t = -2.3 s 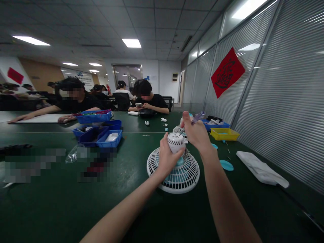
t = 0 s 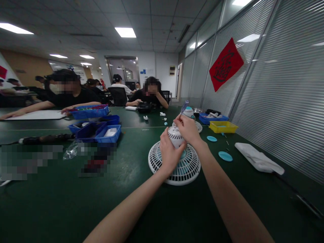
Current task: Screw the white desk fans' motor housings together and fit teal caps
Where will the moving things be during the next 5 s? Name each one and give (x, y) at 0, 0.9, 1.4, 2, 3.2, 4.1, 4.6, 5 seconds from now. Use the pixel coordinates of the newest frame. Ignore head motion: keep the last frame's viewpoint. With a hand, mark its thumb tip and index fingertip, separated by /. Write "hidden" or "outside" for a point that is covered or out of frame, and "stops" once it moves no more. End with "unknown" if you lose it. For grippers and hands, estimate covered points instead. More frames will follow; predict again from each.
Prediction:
right hand: (174, 120)/(174, 123) (175, 119)/(178, 121) (176, 119)/(175, 122) (178, 117)/(176, 119) (180, 115)/(177, 119) (177, 116)/(177, 117) (179, 116)/(177, 119) (177, 115)/(179, 119)

